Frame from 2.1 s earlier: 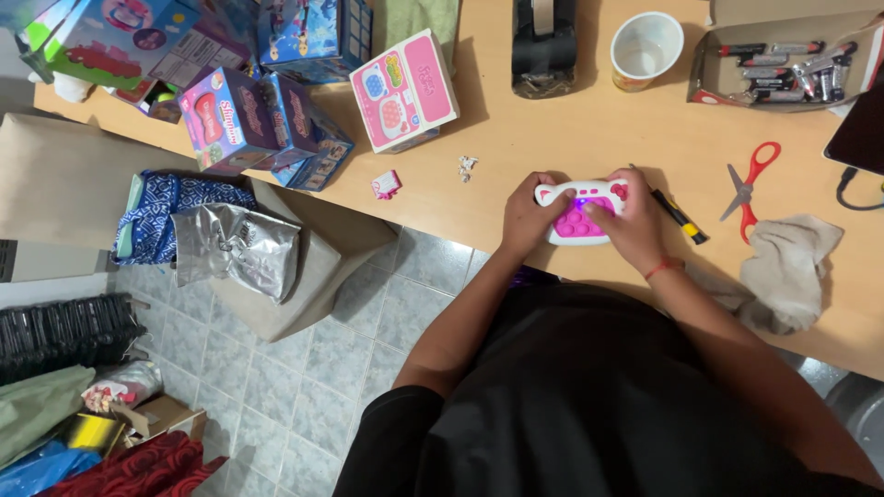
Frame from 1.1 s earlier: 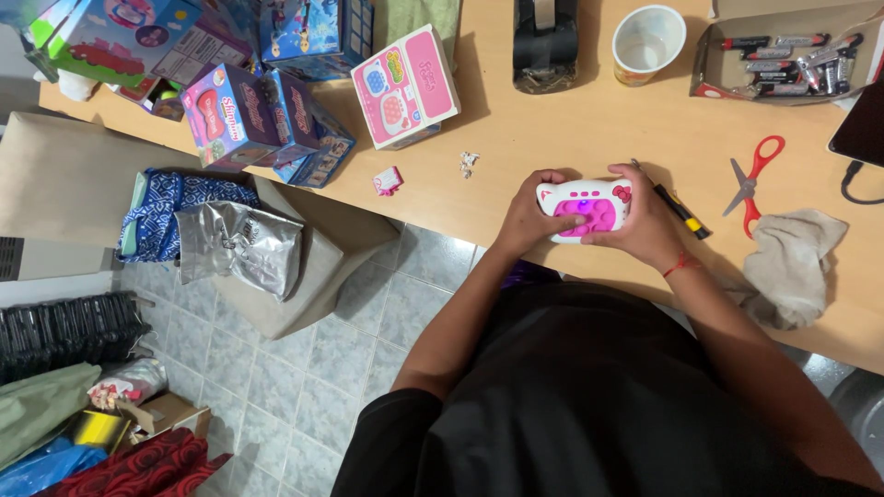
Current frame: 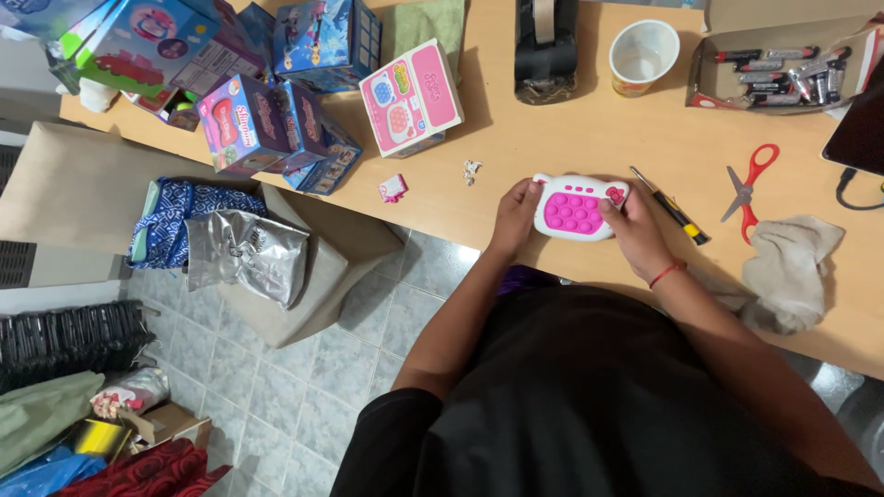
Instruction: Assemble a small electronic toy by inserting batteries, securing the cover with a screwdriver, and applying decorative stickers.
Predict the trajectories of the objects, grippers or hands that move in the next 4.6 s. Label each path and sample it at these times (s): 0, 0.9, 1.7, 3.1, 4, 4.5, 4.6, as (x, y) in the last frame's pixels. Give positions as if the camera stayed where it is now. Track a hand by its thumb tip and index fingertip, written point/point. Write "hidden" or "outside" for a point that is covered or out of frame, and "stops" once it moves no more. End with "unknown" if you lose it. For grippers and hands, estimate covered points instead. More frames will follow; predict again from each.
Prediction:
left hand: (535, 183)/(550, 186) (540, 185)/(553, 183) (545, 189)/(552, 193) (550, 181)/(563, 177) (548, 187)/(554, 189) (528, 178)/(558, 170) (529, 178)/(559, 171)
right hand: (592, 197)/(595, 182) (610, 197)/(609, 175) (623, 200)/(615, 171) (611, 201)/(610, 180) (613, 192)/(607, 179) (671, 178)/(620, 165) (672, 178)/(620, 166)

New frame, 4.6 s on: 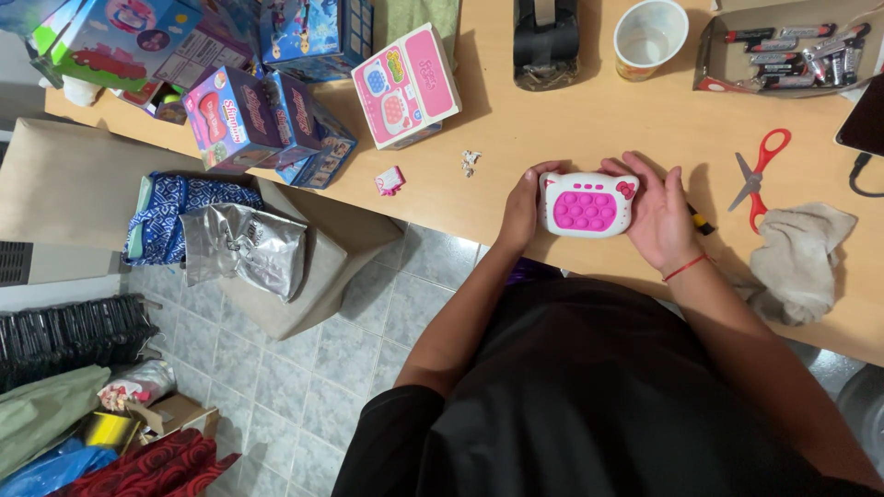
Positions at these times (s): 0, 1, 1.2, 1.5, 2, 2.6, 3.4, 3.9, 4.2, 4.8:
left hand: (531, 170)/(562, 161) (553, 175)/(563, 163) (589, 202)/(565, 167) (585, 182)/(566, 170) (547, 169)/(564, 171) (550, 167)/(569, 166) (545, 175)/(562, 171) (581, 213)/(558, 175) (576, 195)/(563, 175) (537, 165)/(561, 168)
right hand: (680, 168)/(626, 155) (674, 173)/(625, 159) (660, 179)/(617, 163) (641, 185)/(620, 170) (635, 182)/(615, 172) (631, 176)/(608, 173) (616, 187)/(615, 177) (609, 201)/(610, 180) (623, 187)/(611, 178) (597, 219)/(617, 166)

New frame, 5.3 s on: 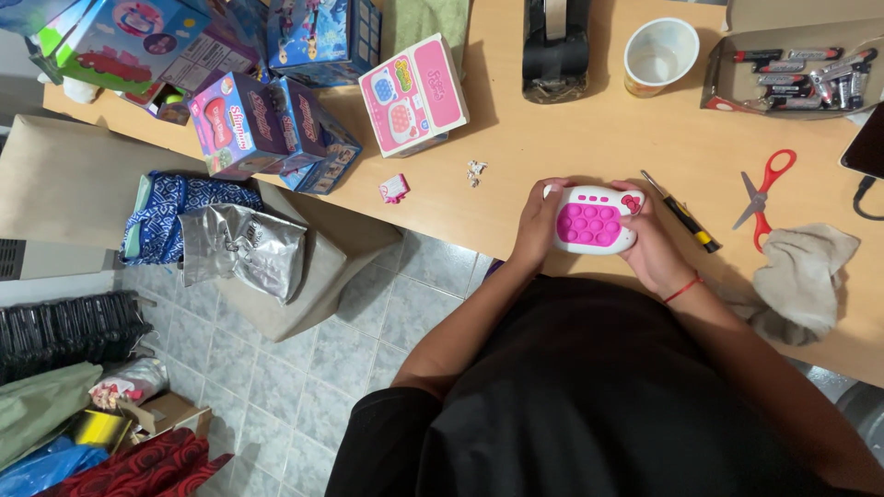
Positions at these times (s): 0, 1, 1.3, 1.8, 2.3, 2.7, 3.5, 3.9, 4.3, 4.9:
white and pink pop-it game toy: (595, 220) (597, 220) (595, 221) (594, 221) (592, 221) (590, 216) (514, 226) (496, 207) (482, 199) (445, 187)
silver and blue battery: hidden hidden hidden hidden hidden hidden (518, 223) (499, 206) (486, 198) (453, 189)
silver and blue battery: hidden hidden hidden hidden hidden hidden (525, 222) (507, 205) (493, 199) (459, 189)
silver and blue battery: hidden hidden hidden hidden hidden hidden (532, 220) (515, 204) (501, 200) (466, 190)
left hand: (555, 184)/(569, 181) (557, 185)/(572, 180) (559, 186)/(569, 181) (589, 205)/(571, 184) (586, 206)/(564, 186) (553, 210)/(539, 191) (486, 198)/(538, 204) (472, 174)/(525, 187) (461, 169)/(508, 186) (428, 154)/(480, 180)
right hand: (618, 215)/(622, 184) (637, 195)/(618, 188) (630, 195)/(617, 189) (622, 201)/(616, 194) (611, 218)/(616, 193) (614, 216)/(619, 195) (548, 234)/(536, 236) (510, 226)/(498, 224) (478, 223)/(471, 217) (430, 199)/(435, 193)

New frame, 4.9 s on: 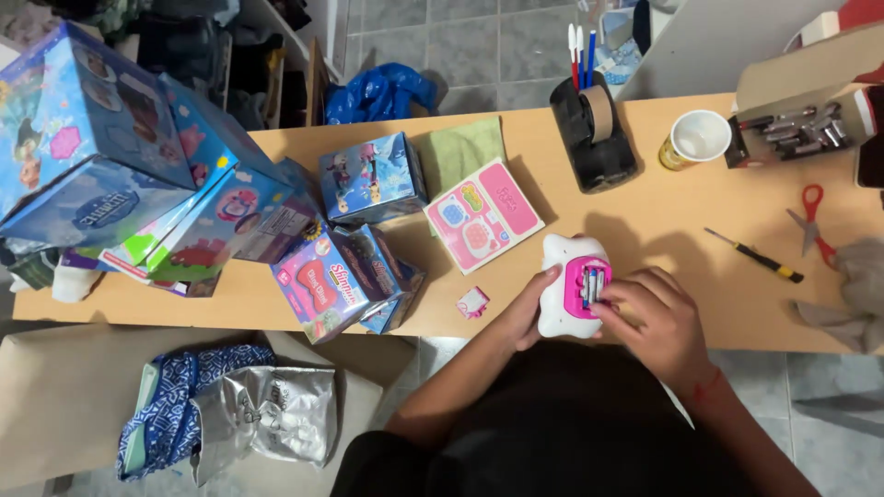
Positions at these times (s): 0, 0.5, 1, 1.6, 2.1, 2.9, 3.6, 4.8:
white and pink pop-it game toy: (575, 287) (560, 298) (553, 292) (551, 281) (590, 285) (663, 279) (726, 280) (660, 270)
silver and blue battery: (586, 287) (565, 298) (564, 284) (612, 285) hidden hidden hidden hidden
silver and blue battery: (593, 286) hidden hidden (563, 279) (609, 282) (691, 260) (788, 275) (771, 275)
silver and blue battery: (601, 284) hidden hidden (572, 278) (617, 285) (687, 272) (751, 260) (677, 256)
left hand: (560, 260)/(599, 272) (550, 278)/(574, 275) (541, 270)/(574, 272) (534, 251)/(576, 257) (564, 257)/(614, 258) (656, 262)/(650, 235) (768, 312)/(699, 234) (672, 315)/(624, 245)
right hand: (591, 302)/(599, 295) (566, 318)/(570, 316) (570, 311)/(563, 301) (612, 290)/(603, 275) (625, 284)/(618, 268) (683, 259)/(701, 261) (779, 265)/(763, 257) (727, 258)/(726, 260)

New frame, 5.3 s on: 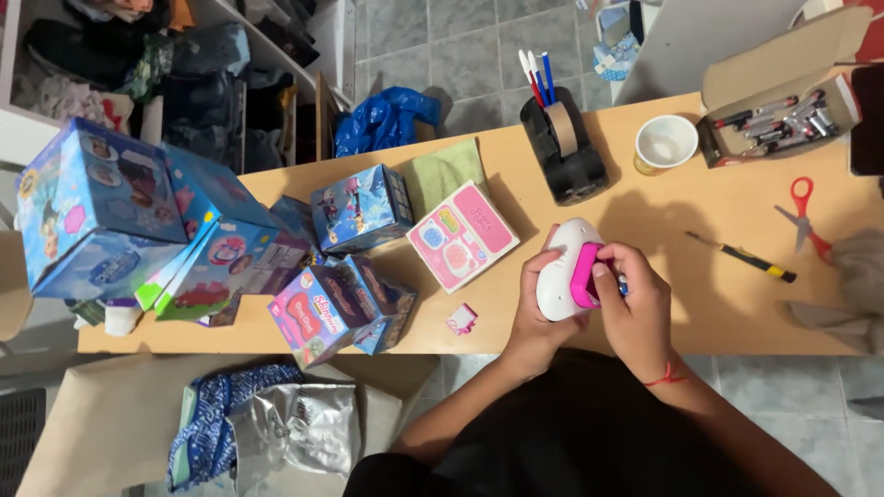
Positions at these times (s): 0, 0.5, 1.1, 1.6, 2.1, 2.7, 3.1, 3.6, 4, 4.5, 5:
white and pink pop-it game toy: (569, 271) (534, 273) (490, 300) (495, 311) (478, 327) (450, 391) (532, 370) (630, 301) (634, 279) stops
pink battery cover with sticker: (461, 319) (461, 319) hidden hidden hidden (460, 319) (523, 309) (653, 298) (697, 307) (745, 317) (789, 326)
left hand: (593, 320)/(558, 252) (537, 316)/(522, 248) (488, 336)/(479, 272) (492, 341)/(475, 278) (472, 353)/(440, 312) (452, 424)/(413, 394) (520, 392)/(502, 354) (623, 319)/(600, 276) (709, 338)/(676, 287) (729, 324)/(719, 312) (772, 347)/(767, 328)
right hand: (600, 263)/(601, 254) (581, 251)/(580, 245) (621, 189)/(642, 176) (756, 150)/(745, 152) unknown

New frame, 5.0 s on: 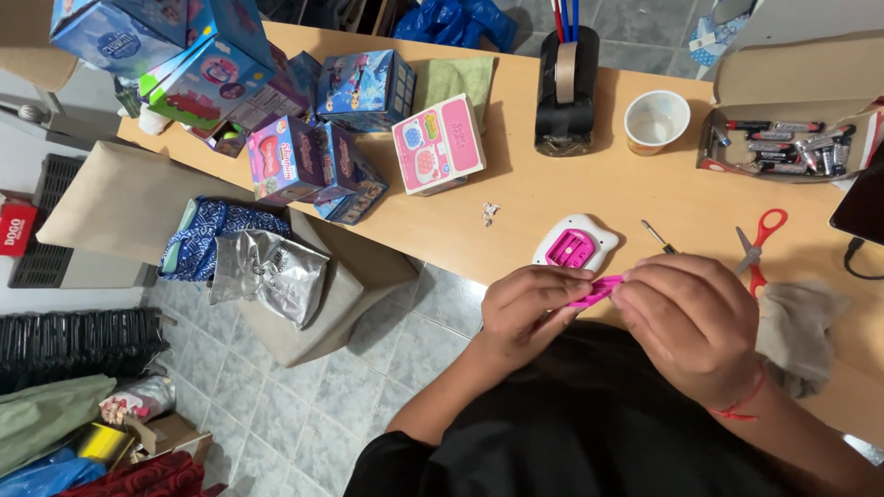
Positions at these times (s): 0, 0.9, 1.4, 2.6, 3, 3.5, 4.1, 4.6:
pink battery cover with sticker: (597, 291) (555, 274) (508, 236) (441, 182) (441, 171) (434, 176) stops
left hand: (579, 306)/(583, 289) (555, 288)/(545, 277) (510, 242)/(507, 233) (442, 190)/(438, 179) (439, 178)/(442, 169) (430, 184)/(433, 174) (423, 184)/(424, 176) (419, 178)/(417, 175)
right hand: (619, 288)/(623, 290) (583, 255)/(585, 265) (530, 229)/(540, 228) (437, 190)/(439, 201) (447, 183)/(448, 189) (442, 179)/(447, 183) (440, 173)/(443, 178) (448, 190)/(445, 198)

